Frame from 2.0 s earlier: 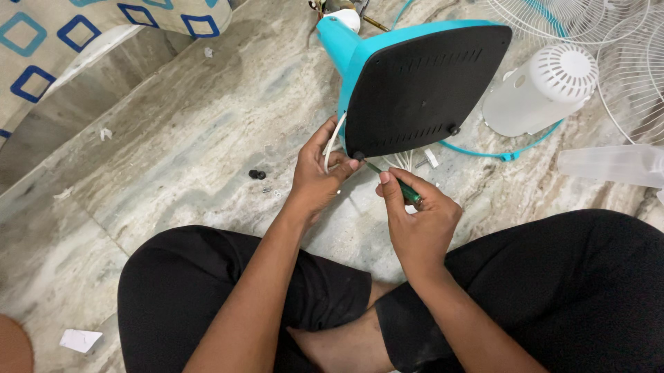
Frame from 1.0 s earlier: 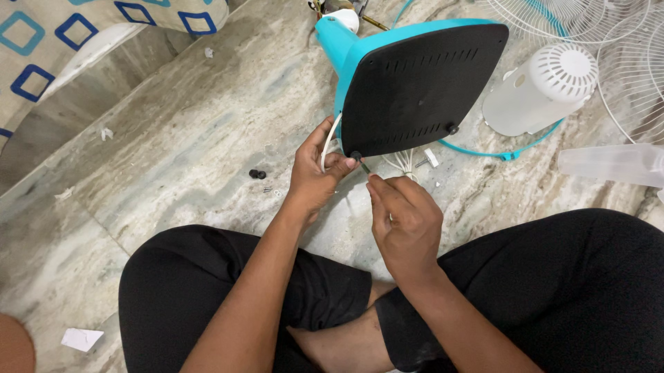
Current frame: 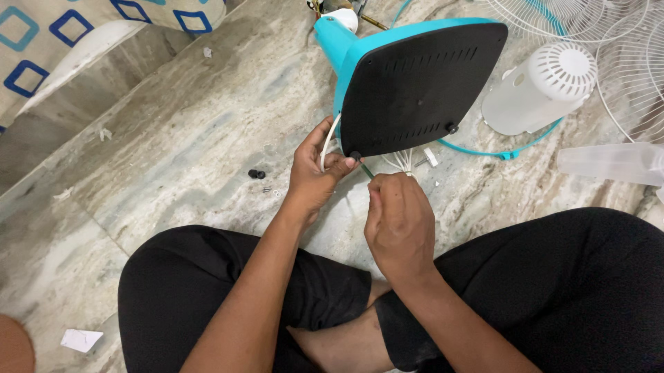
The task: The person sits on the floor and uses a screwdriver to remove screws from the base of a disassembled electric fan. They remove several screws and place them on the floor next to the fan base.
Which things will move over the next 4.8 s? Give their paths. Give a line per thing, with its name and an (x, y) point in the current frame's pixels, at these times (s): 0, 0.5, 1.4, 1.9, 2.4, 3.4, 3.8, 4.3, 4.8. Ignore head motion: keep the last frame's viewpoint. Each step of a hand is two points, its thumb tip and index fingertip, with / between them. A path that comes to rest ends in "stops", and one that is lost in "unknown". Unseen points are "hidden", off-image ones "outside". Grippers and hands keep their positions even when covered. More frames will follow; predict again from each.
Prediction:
green screwdriver: (370, 174) (379, 183) (380, 182) (379, 183) (383, 181) stops
right hand: (373, 190)/(375, 187) (364, 185)/(384, 170) (370, 186)/(382, 176) (376, 188)/(380, 176) (375, 181)/(390, 167) (373, 189)/(383, 177) (378, 185)/(385, 174) (378, 187)/(381, 171) (379, 182)/(387, 171)

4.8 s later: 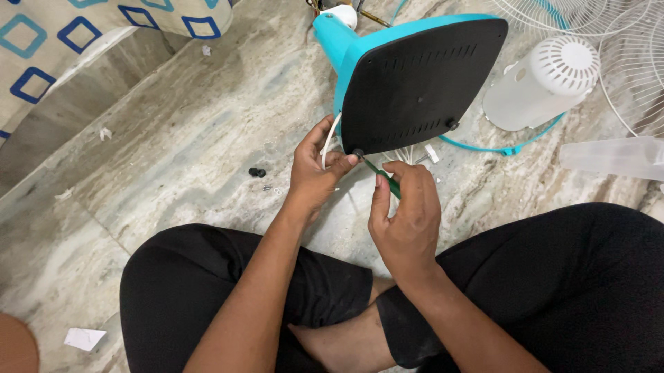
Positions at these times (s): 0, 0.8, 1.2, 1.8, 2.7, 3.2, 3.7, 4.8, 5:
turquoise fan base with black bottom: (411, 82) (412, 82) (412, 81) (411, 82) (409, 83) (409, 89) (398, 98) (383, 103) (383, 103)
green screwdriver: (386, 179) (392, 179) (387, 179) (388, 180) (402, 171) (400, 202) hidden (384, 179) (381, 182)
small black rubber foot: (359, 152) (358, 153) (358, 152) (358, 153) (361, 154) (365, 194) (365, 192) (352, 175) (344, 177)
left hand: (358, 159)/(338, 114) (358, 159)/(338, 115) (357, 160)/(334, 115) (357, 159)/(336, 113) (354, 156)/(336, 115) (352, 158)/(338, 117) (343, 163)/(332, 127) (330, 185)/(299, 154) (307, 190)/(311, 184)
right hand: (380, 179)/(388, 168) (379, 172)/(394, 162) (379, 180)/(392, 165) (383, 183)/(390, 173) (392, 171)/(398, 167) (401, 163)/(397, 161) (361, 202)/(366, 189) (353, 182)/(354, 174) (345, 187)/(348, 177)

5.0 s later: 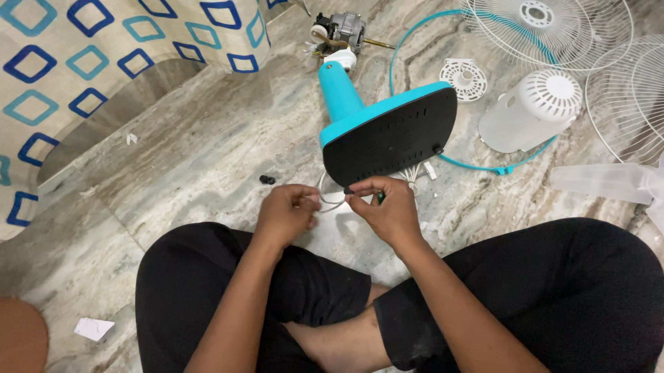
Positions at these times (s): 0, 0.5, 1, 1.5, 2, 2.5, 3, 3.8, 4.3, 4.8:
green screwdriver: (380, 196) (371, 199) (371, 196) (368, 196) (362, 201) (369, 179) stops
small black rubber foot: (348, 191) (339, 196) (335, 193) (333, 193) (331, 193) stops
left hand: (314, 202)/(317, 197) (335, 198)/(338, 195) (332, 200)/(334, 190) (331, 195)/(335, 191) (328, 192)/(331, 195) (326, 194)/(330, 197) (328, 193)/(331, 195) (327, 196)/(329, 199) (328, 192)/(329, 194) (326, 190)/(327, 195)
right hand: (348, 200)/(351, 191) (344, 203)/(344, 192) (340, 202)/(341, 191) (337, 201)/(339, 191) (357, 190)/(365, 170) (373, 164)/(380, 163) (364, 169)/(371, 164) (365, 177)/(362, 165) stops

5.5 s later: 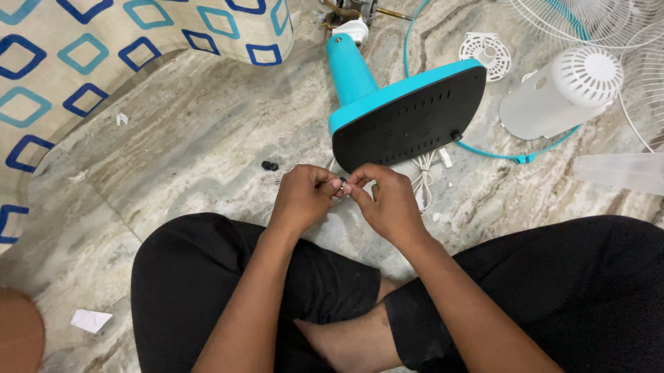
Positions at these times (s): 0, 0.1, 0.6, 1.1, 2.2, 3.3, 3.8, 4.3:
green screwdriver: hidden hidden hidden (393, 245) (367, 221) (336, 224) stops
small black rubber foot: (342, 184) (344, 184) (346, 184) (346, 189) (286, 167) hidden hidden hidden
small metal screw: (344, 188) (346, 187) (349, 184) (353, 184) (326, 185) (296, 184) stops
left hand: (342, 181)/(343, 187) (342, 184)/(343, 188) (347, 193)/(349, 178) (343, 194)/(347, 182) (292, 179)/(294, 167) (288, 191)/(292, 183) stops
right hand: (346, 189)/(352, 183) (349, 188)/(353, 183) (352, 184)/(355, 180) (354, 185)/(356, 184) (332, 186)/(334, 189) (300, 189)/(301, 186) (301, 184)/(303, 182) (303, 184)/(301, 181)

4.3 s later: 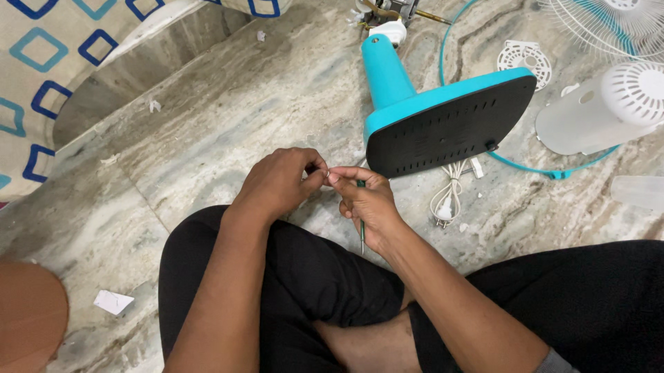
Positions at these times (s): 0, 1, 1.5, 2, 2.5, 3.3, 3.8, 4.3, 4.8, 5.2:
turquoise fan base with black bottom: (442, 116) (442, 116) (442, 116) (442, 116) (442, 116) (442, 116) (442, 116) (442, 116) (456, 113) (442, 112)
green screwdriver: (362, 220) (361, 221) hidden hidden hidden hidden hidden (367, 155) (497, 131) (493, 171)
small metal screw: (328, 174) (327, 175) hidden hidden hidden (313, 192) (304, 184) (305, 182) stops
left hand: (320, 180)/(319, 175) (322, 184)/(316, 178) (289, 177)/(285, 184) (291, 176)/(283, 178) (301, 187)/(289, 185) (273, 165)/(276, 152) (279, 155)/(279, 149) (318, 138)/(316, 139) (404, 147)/(362, 114) (391, 155)/(367, 120)
right hand: (332, 177)/(329, 174) (328, 182)/(328, 179) (328, 202)/(326, 195) (324, 194)/(323, 192) (323, 194)/(322, 190) (317, 195)/(316, 192) (306, 193)/(309, 185) (355, 160)/(354, 131) (487, 130)/(503, 124) (502, 170)/(513, 172)

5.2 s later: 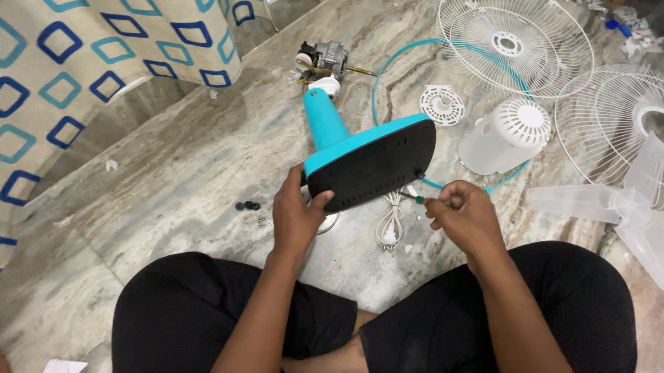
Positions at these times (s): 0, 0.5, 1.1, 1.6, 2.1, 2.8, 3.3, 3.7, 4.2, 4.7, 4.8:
turquoise fan base with black bottom: (366, 156) (347, 162) (329, 154) stops
green screwdriver: (421, 201) (383, 216) (401, 218) stops
left hand: (333, 195)/(309, 166) (309, 182)/(288, 151) (378, 194)/(378, 138) (403, 158)/(402, 149) stops
right hand: (427, 200)/(437, 200) (399, 235)/(393, 225) (402, 234)/(406, 231) (398, 230)/(402, 233) (398, 231)/(400, 230) (400, 230)/(399, 231) (401, 231)/(397, 232) (401, 229)/(398, 229) (400, 230)/(397, 230) (396, 226)/(396, 231) (396, 226)/(396, 230)

